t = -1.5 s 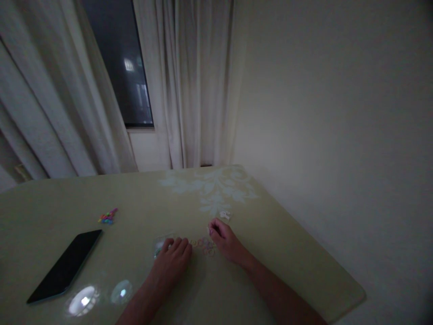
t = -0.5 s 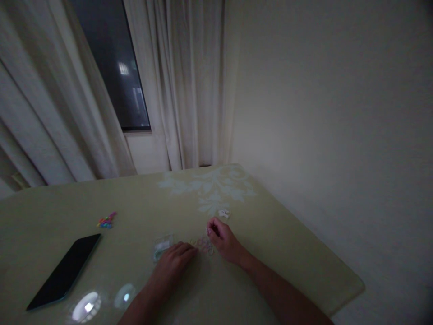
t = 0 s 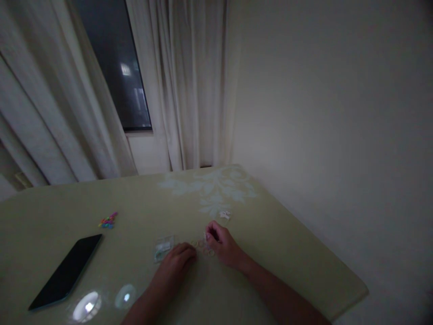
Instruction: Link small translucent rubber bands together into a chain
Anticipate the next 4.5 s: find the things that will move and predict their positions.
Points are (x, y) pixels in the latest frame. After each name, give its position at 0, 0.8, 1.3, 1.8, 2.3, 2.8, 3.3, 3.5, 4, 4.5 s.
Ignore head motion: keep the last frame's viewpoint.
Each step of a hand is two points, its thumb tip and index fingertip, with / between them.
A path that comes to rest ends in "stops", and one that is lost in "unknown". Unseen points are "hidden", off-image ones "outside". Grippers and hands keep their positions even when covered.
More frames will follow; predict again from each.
small translucent rubber bands: (205, 246) (205, 246) (199, 250) (198, 251) (194, 246) (194, 247) stops
left hand: (193, 255)/(199, 259) (192, 253)/(195, 259) (197, 250)/(196, 251) (198, 248)/(197, 249) (194, 245)/(191, 245) (195, 248)/(193, 246) (197, 249)/(193, 245) (196, 248)/(192, 245) (197, 249)/(196, 246) (198, 252)/(195, 248)
right hand: (205, 234)/(208, 238) (203, 236)/(206, 239) (202, 250)/(203, 248) (199, 253)/(199, 252) (196, 248)/(199, 247) (197, 246)/(200, 245) (196, 248)/(199, 247) (197, 248)/(197, 248) (200, 249)/(198, 249) (200, 249)/(200, 249)

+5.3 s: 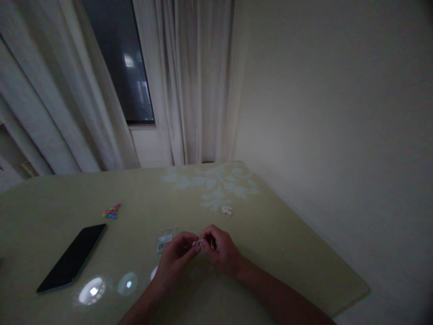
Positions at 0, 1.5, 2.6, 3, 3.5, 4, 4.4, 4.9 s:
left hand: (201, 246)/(198, 243) (197, 240)/(196, 238) (197, 242)/(195, 238) (198, 240)/(194, 238) (195, 237)/(193, 235) (197, 238)/(195, 236) (198, 240)/(197, 237) (201, 243)/(199, 239)
right hand: (202, 243)/(203, 243) (216, 247)/(215, 246) (206, 240)/(205, 238) (207, 242)/(205, 243) (202, 234)/(203, 231) (206, 233)/(206, 233) (204, 236)/(203, 235) (201, 239)/(200, 238)

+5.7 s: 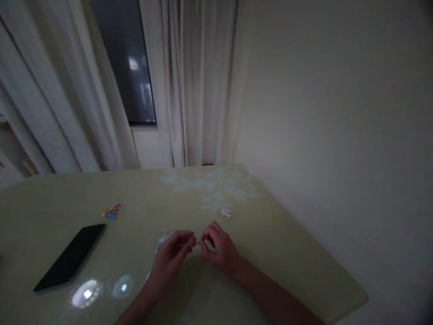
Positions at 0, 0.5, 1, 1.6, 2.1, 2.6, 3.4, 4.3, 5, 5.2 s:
small translucent rubber bands: (196, 242) (165, 229) hidden hidden (168, 238) stops
left hand: (194, 241)/(194, 236) (167, 229)/(166, 227) (170, 238)/(176, 239) (176, 239)/(180, 242) (199, 246)/(202, 248) (196, 243)/(194, 247) (195, 247)/(203, 242) (195, 245)/(198, 243) stops
right hand: (203, 243)/(201, 243) (201, 244)/(202, 244) (207, 235)/(207, 236) (213, 225)/(215, 227) (202, 245)/(203, 244) (212, 240)/(213, 237) (208, 238)/(207, 236) (206, 233)/(204, 232) (207, 240)/(206, 239) (202, 241)/(201, 242)

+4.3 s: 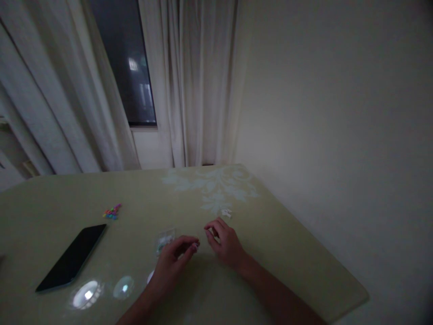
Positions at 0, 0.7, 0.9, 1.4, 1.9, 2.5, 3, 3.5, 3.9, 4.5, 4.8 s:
left hand: (196, 245)/(199, 243) (194, 244)/(199, 239) (195, 246)/(199, 240) (195, 244)/(199, 242) (163, 234)/(173, 231) (184, 247)/(198, 238) (192, 251)/(199, 251) (191, 250)/(197, 254) (191, 250)/(199, 250) (185, 256)/(190, 258) (184, 257)/(189, 260)
right hand: (206, 233)/(205, 232) (208, 240)/(206, 239) (202, 242)/(202, 242) (199, 243)/(199, 244) (207, 232)/(205, 233) (221, 243)/(220, 244) (213, 232)/(213, 232) (212, 232)/(212, 233) (214, 234)/(214, 235) (195, 263)/(193, 260) (189, 272)/(189, 265)

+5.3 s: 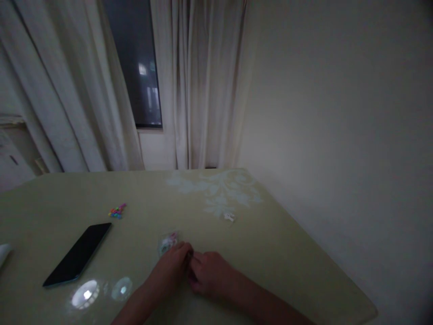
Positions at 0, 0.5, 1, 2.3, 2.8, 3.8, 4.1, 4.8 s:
left hand: (187, 256)/(192, 259) (186, 261)/(189, 262) (191, 256)/(192, 261) (196, 246)/(204, 245) (194, 240)/(201, 239) (160, 221)/(163, 219) (158, 231)/(169, 225) (159, 230)/(167, 222)
right hand: (188, 282)/(189, 268) (208, 267)/(206, 263) (207, 263)/(206, 260) (196, 234)/(196, 230) (198, 229)/(197, 229) (193, 229)/(195, 235) (193, 229)/(196, 234) (212, 218)/(216, 207)

